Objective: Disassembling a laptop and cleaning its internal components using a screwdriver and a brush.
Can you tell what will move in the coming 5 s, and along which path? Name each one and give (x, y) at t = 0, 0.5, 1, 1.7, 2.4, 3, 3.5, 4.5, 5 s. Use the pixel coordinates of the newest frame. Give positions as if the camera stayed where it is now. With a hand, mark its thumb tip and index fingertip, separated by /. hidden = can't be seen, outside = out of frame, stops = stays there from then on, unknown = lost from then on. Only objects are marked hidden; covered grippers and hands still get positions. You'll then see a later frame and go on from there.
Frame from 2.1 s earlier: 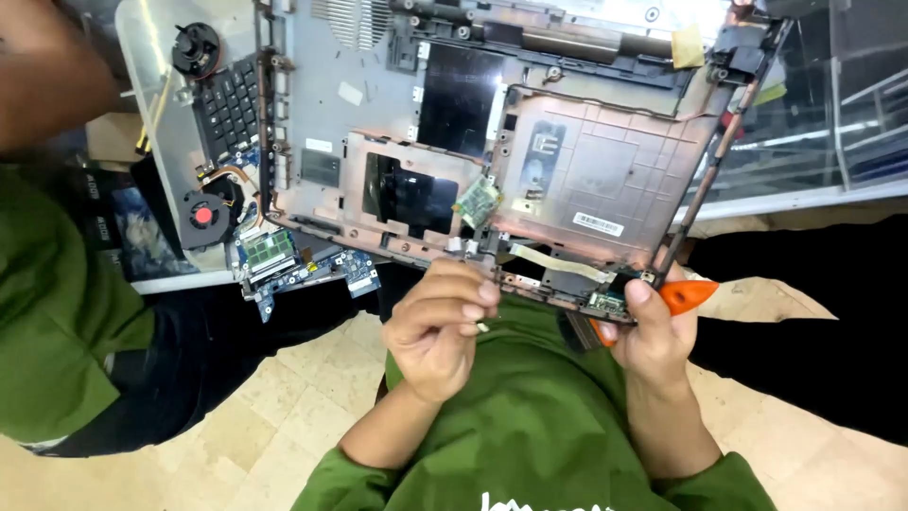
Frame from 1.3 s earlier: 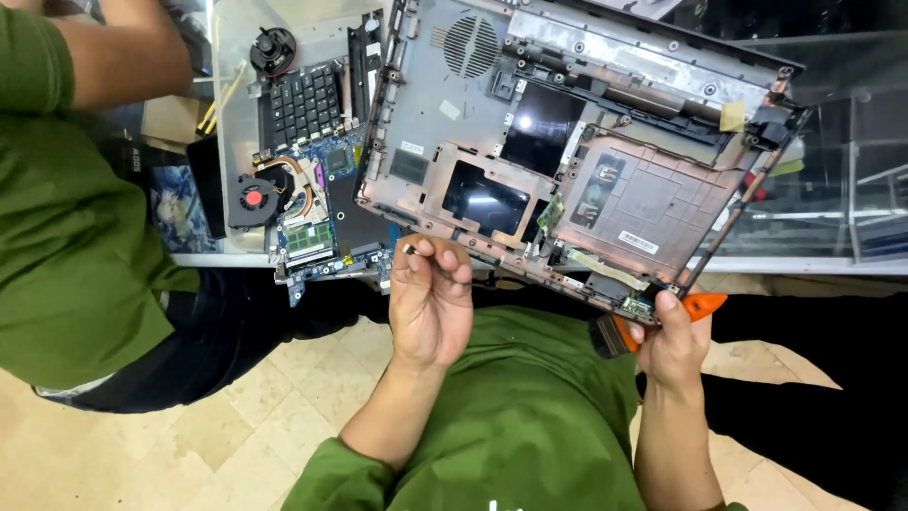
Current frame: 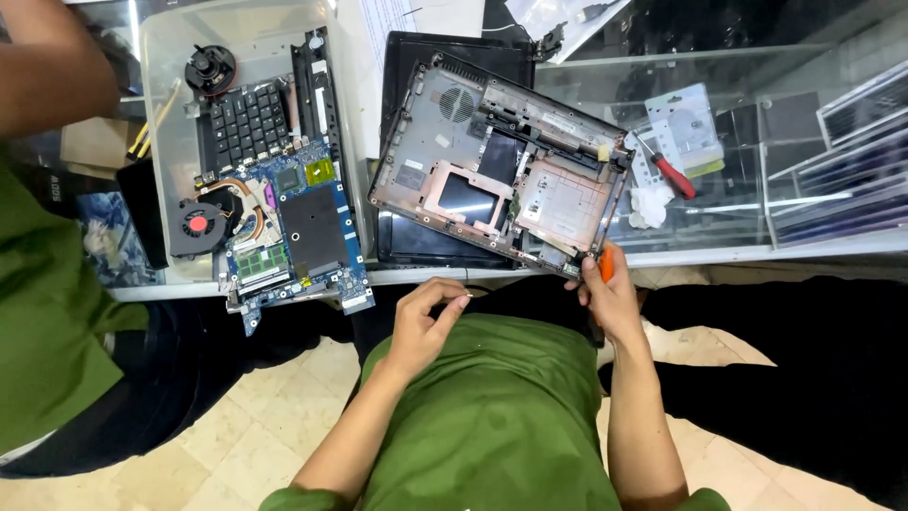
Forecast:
orange-handled brush: (604, 281) (566, 314) (585, 298) (585, 296) (564, 298) (600, 262) (579, 258) (675, 279) (642, 277)
thin black cable: (480, 291) (520, 307) (520, 291) (526, 284) (518, 287) (532, 248) (514, 242) (632, 238) (606, 248)
left hand: (466, 296)/(467, 299) (515, 306)/(521, 307) (500, 298)/(491, 295) (531, 304)/(518, 246) (503, 288)/(512, 284) (496, 249)/(503, 244) (502, 276)/(495, 218) (514, 214)/(516, 201) (500, 213)/(497, 203)
right hand: (588, 253)/(592, 239) (526, 326)/(522, 281) (538, 292)/(542, 282) (541, 293)/(544, 285) (524, 296)/(522, 279) (559, 252)/(559, 243) (537, 251)/(533, 249) (647, 249)/(649, 239) (623, 248)/(621, 244)

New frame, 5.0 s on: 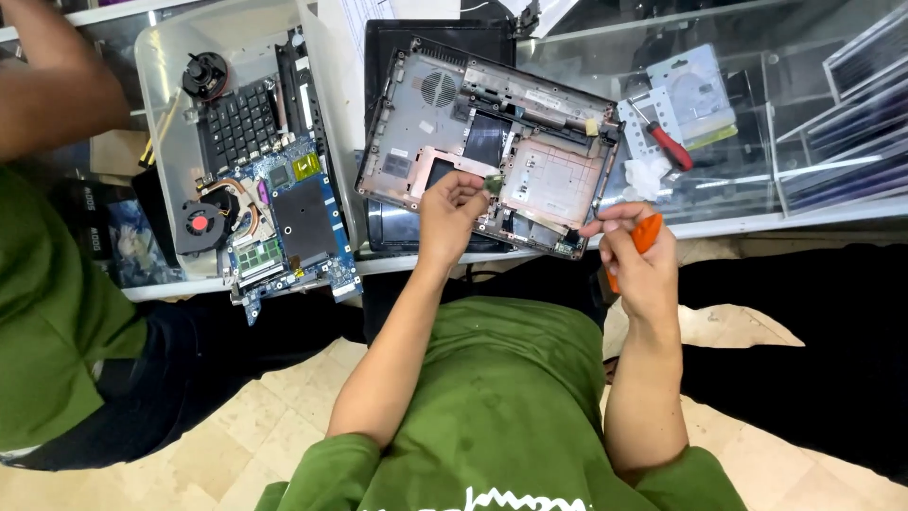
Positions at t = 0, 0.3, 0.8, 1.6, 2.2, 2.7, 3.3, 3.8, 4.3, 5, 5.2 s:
orange-handled brush: (629, 251) (597, 235) (533, 231) (538, 229) (544, 229) (633, 256) (613, 289) (602, 287) (585, 280) (584, 270) (595, 266)
thin black cable: (590, 224) (563, 224) (546, 188) (548, 183) (553, 189) (574, 219) (548, 276) (542, 275) (534, 263) (524, 252) (531, 248)
small green circuit board: (492, 185) (477, 188) (489, 223) (503, 241) (496, 240) (486, 220) (475, 195) stops
left hand: (486, 194)/(483, 185) (468, 201)/(465, 194) (481, 227)/(483, 218) (498, 240)/(495, 236) (494, 236)/(487, 237) (497, 227)/(495, 206) (550, 315)/(547, 271) (532, 274)/(534, 271) (526, 260)/(532, 259) (509, 248)/(506, 243) (509, 252)/(513, 244)
right hand: (608, 223)/(605, 219) (563, 227)/(561, 214) (529, 232)/(518, 215) (531, 231)/(524, 213) (533, 227)/(525, 213) (602, 233)/(614, 232) (551, 289)/(560, 280) (541, 277)/(548, 278) (542, 261)/(537, 266) (549, 262)/(551, 260) (561, 252)/(565, 252)

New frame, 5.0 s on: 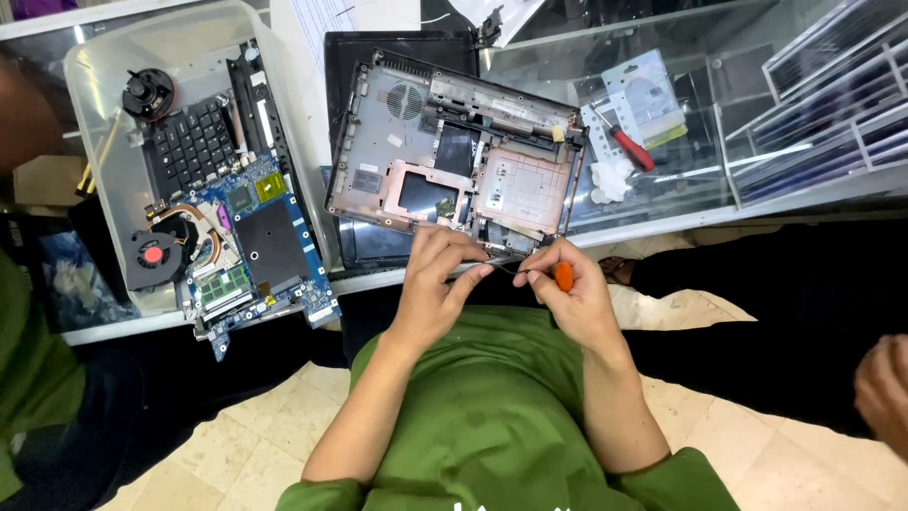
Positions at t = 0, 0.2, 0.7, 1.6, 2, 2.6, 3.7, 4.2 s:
orange-handled brush: (563, 278) (574, 274) (563, 274) (554, 286) (558, 291) (566, 282) (508, 214) (365, 224)
thin black cable: (504, 265) (511, 260) (493, 262) (503, 278) (516, 295) (510, 292) hidden hidden
left hand: (490, 264)/(487, 258) (489, 266)/(492, 258) (458, 250)/(463, 244) (502, 288)/(497, 252) (510, 307)/(511, 278) (489, 300)/(501, 298) (432, 252)/(405, 229) (433, 251)/(408, 230)
right hand: (528, 272)/(531, 271) (539, 262)/(544, 262) (520, 275)/(529, 265) (506, 294)/(505, 274) (517, 285)/(520, 300) (520, 282)/(525, 283) (501, 224)/(504, 208) (365, 224)/(364, 215)

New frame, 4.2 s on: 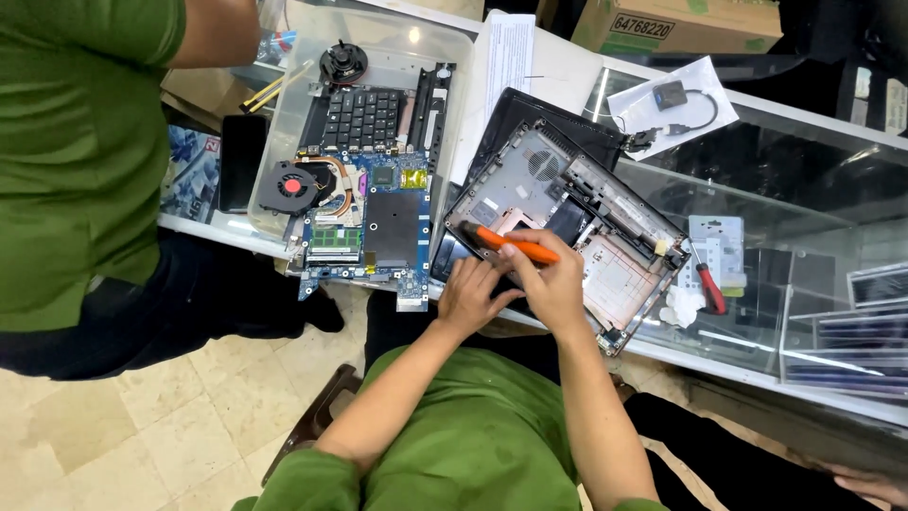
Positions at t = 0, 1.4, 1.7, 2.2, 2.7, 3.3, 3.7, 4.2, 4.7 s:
orange-handled brush: (504, 244) (524, 257) (516, 255) (525, 258) (505, 245) (523, 209) (556, 171) (529, 200) (500, 214)
left hand: (524, 292)/(512, 266) (523, 290)/(505, 278) (520, 288)/(514, 274) (519, 285)/(511, 277) (517, 283)/(509, 278) (514, 282)/(513, 278) (513, 283)/(514, 276) (512, 281)/(512, 276) (501, 282)/(498, 286)
right hand: (504, 244)/(506, 237) (523, 248)/(523, 252) (510, 257)/(512, 256) (522, 250)/(523, 251) (504, 241)/(504, 240) (524, 211)/(527, 202) (547, 184)/(548, 166) (527, 217)/(523, 205) (499, 235)/(493, 227)

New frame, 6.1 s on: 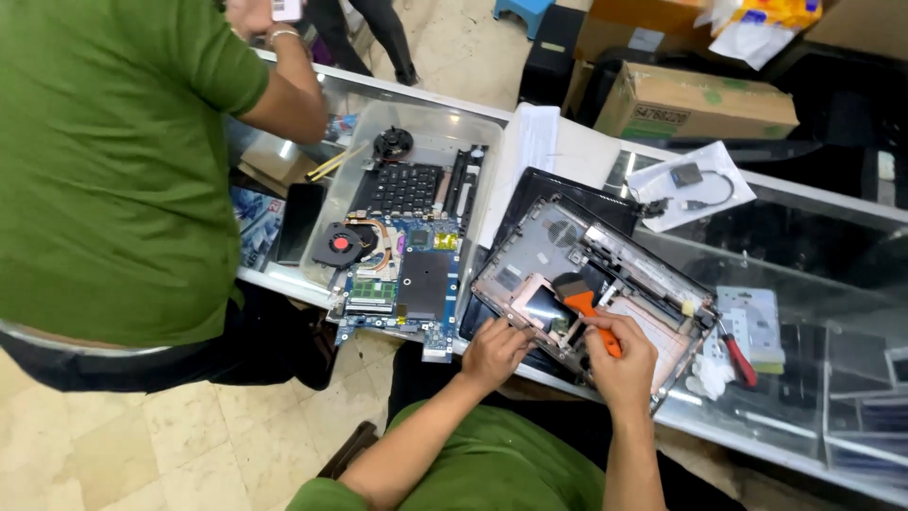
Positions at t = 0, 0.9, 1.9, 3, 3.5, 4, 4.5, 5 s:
orange-handled brush: (587, 312) (781, 373) (793, 401) stops
left hand: (536, 340)/(529, 340) (538, 343)/(542, 337) (551, 356)/(559, 350) (559, 394)/(563, 384) (552, 379)/(558, 380) (552, 374)/(553, 373) (548, 366)/(551, 363) (550, 370)/(554, 360)
right hand: (591, 328)/(584, 321) (781, 413)/(789, 400) (760, 424)/(783, 417) (608, 400)/(599, 391) (615, 396)/(609, 398) (616, 399)/(609, 394) (604, 401)/(598, 393) (603, 399)/(607, 387)

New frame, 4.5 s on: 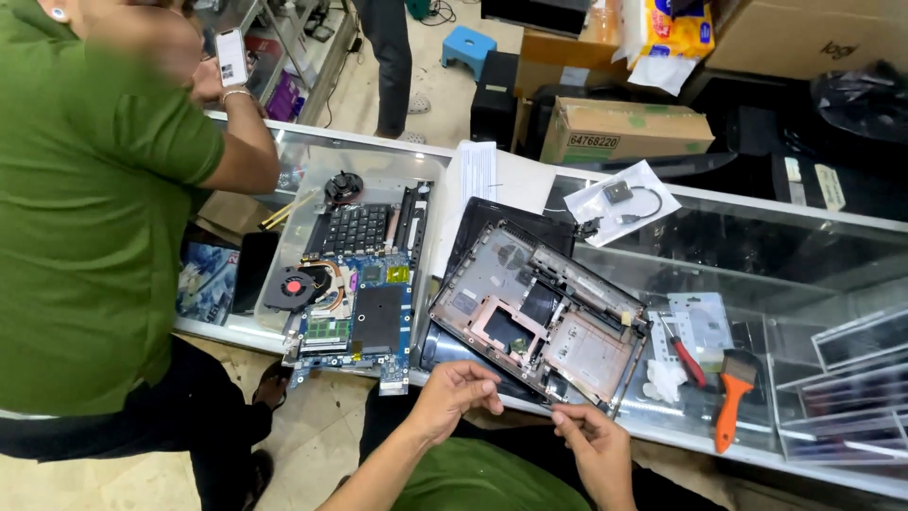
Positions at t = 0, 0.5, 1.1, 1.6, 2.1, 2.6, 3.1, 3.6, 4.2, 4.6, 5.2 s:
left hand: (496, 386)/(499, 382) (500, 390)/(503, 380) (497, 389)/(499, 385) (500, 387)/(498, 388) (496, 394)/(498, 389) (502, 389)/(503, 394) (504, 394)/(503, 396) (506, 401)/(511, 393) (507, 402)/(508, 401) (499, 400)/(496, 379) (500, 393)/(500, 386)
right hand: (557, 415)/(552, 408) (558, 414)/(562, 401) (564, 406)/(564, 407) (562, 407)/(560, 403) (569, 403)/(565, 409) (580, 398)/(567, 435) (562, 405)/(558, 414) (549, 416)/(544, 405) (549, 417)/(548, 417) (569, 411)/(568, 399) (577, 423)/(581, 419)

